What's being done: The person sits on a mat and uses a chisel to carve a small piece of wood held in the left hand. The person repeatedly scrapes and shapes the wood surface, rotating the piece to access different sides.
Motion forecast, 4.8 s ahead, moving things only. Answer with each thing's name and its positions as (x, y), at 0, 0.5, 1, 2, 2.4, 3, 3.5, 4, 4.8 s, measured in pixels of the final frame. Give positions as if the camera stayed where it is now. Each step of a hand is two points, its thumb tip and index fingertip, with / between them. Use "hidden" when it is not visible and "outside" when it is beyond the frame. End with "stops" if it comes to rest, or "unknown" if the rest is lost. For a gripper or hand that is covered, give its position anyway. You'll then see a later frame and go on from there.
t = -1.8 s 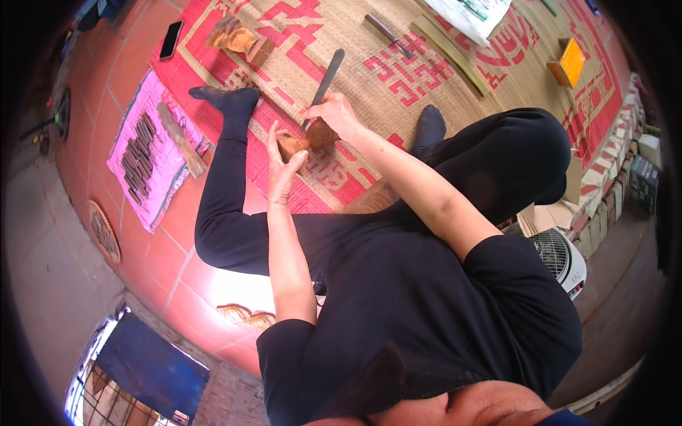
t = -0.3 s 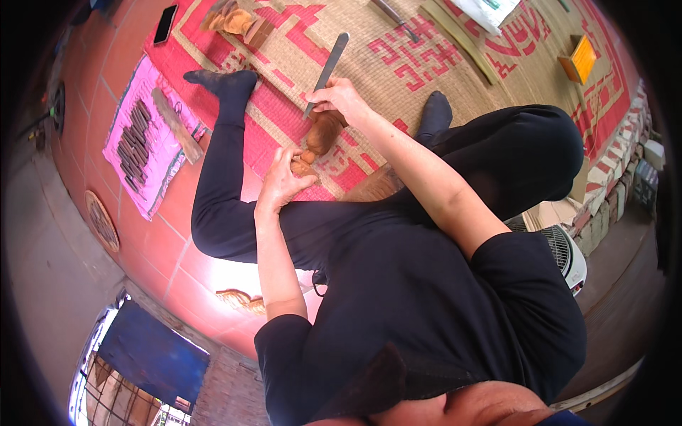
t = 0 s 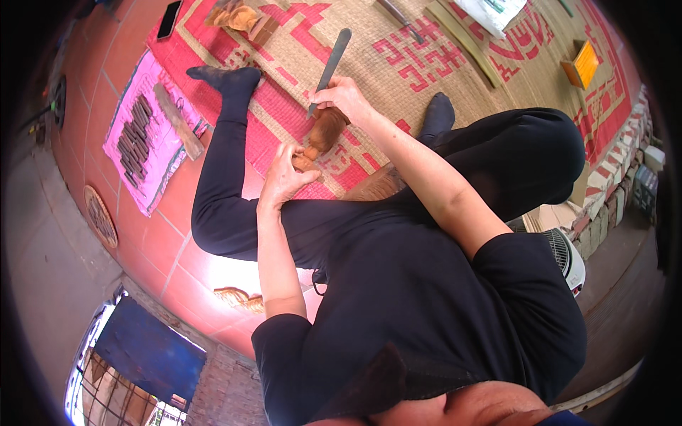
long flat dark metal chisel: (329, 70) (305, 95) (313, 87) (311, 85) (311, 84) (306, 90) (304, 92) (312, 81) (313, 80)
left hand: (318, 175)/(302, 153) (316, 166)/(302, 150) (316, 163)/(301, 147) (315, 162)/(301, 147) (315, 161)/(301, 145) (315, 160)/(300, 145) (311, 159)/(298, 144) stops
right hand: (312, 96)/(312, 94) (303, 134)/(299, 121) (305, 124)/(303, 113) (305, 121)/(306, 109) (305, 120)/(306, 109) (303, 127)/(303, 114) (304, 130)/(301, 116) (302, 117)/(302, 105) (306, 117)/(305, 107)

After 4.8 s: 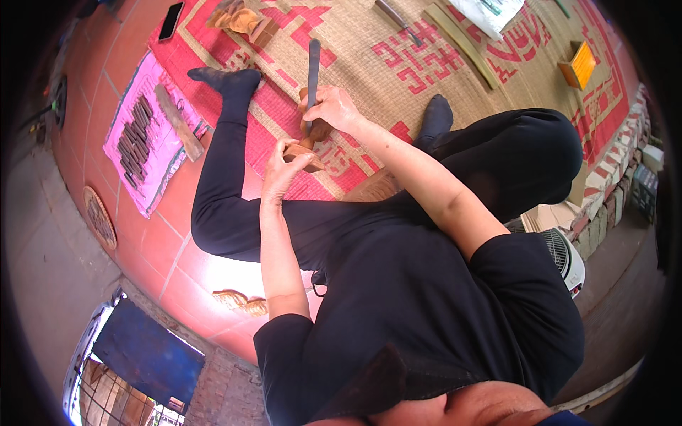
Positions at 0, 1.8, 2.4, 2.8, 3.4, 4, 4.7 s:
small brown carved wooden figurine: (313, 133) (312, 131) (304, 121) (310, 116) (313, 115) (315, 116) (312, 120)
long flat dark metal chisel: (312, 83) (312, 85) (316, 78) (323, 70) (321, 73) (323, 70) (311, 72)
left hand: (309, 157)/(298, 145) (313, 150)/(303, 144) (298, 135)/(298, 133) (302, 130)/(305, 127) (306, 126)/(309, 125) (309, 127)/(312, 125) (296, 129)/(300, 125)
right hand: (305, 120)/(305, 109) (310, 118)/(306, 111) (311, 110)/(304, 102) (313, 99)/(309, 93) (316, 100)/(311, 96) (316, 100)/(313, 93) (307, 108)/(304, 102)

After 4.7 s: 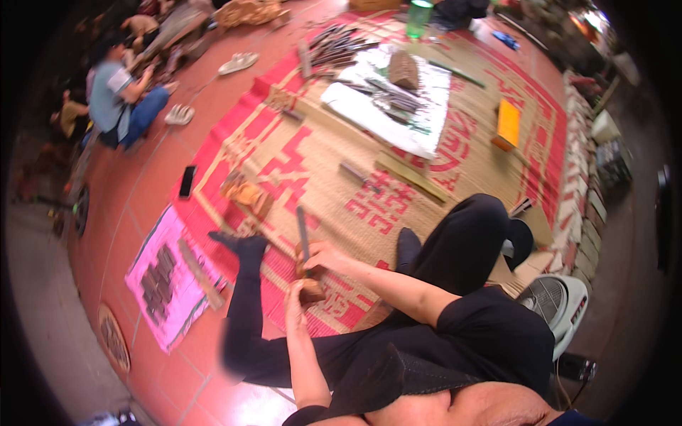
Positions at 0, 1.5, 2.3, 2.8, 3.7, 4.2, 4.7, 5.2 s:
small brown carved wooden figurine: (310, 275) (295, 269) (289, 277) (290, 277) (297, 272) stops
long flat dark metal chisel: (304, 236) (310, 222) (304, 252) (305, 248) (314, 237) stops
left hand: (299, 283)/(301, 280) (275, 288)/(290, 286) (266, 289)/(278, 284) (267, 289)/(280, 284) (276, 284)/(283, 280) (291, 277)/(288, 273) (301, 286)/(298, 285) (307, 289)/(302, 286)
right hand: (305, 266)/(302, 261) (305, 245)/(309, 240) (294, 275)/(290, 263) (294, 272)/(290, 261) (302, 256)/(301, 251) stops

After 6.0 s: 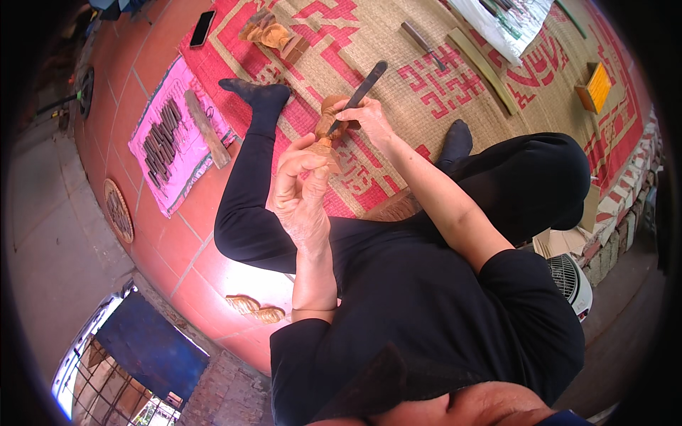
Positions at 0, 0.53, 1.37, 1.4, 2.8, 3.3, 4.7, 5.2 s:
long flat dark metal chisel: (358, 95) (359, 94) (359, 93) (359, 93) (357, 94) (344, 98) stops
left hand: (329, 166)/(321, 161) (323, 159)/(317, 157) (338, 158)/(325, 153) (338, 158)/(326, 153) (346, 158)/(290, 129) (327, 147)/(281, 133) (328, 153)/(287, 138) (328, 153)/(288, 139)
right hand: (340, 114)/(338, 108) (341, 114)/(339, 108) (342, 112)/(339, 107) (342, 112)/(339, 107) (340, 113)/(339, 108) (325, 124)/(324, 116) stops

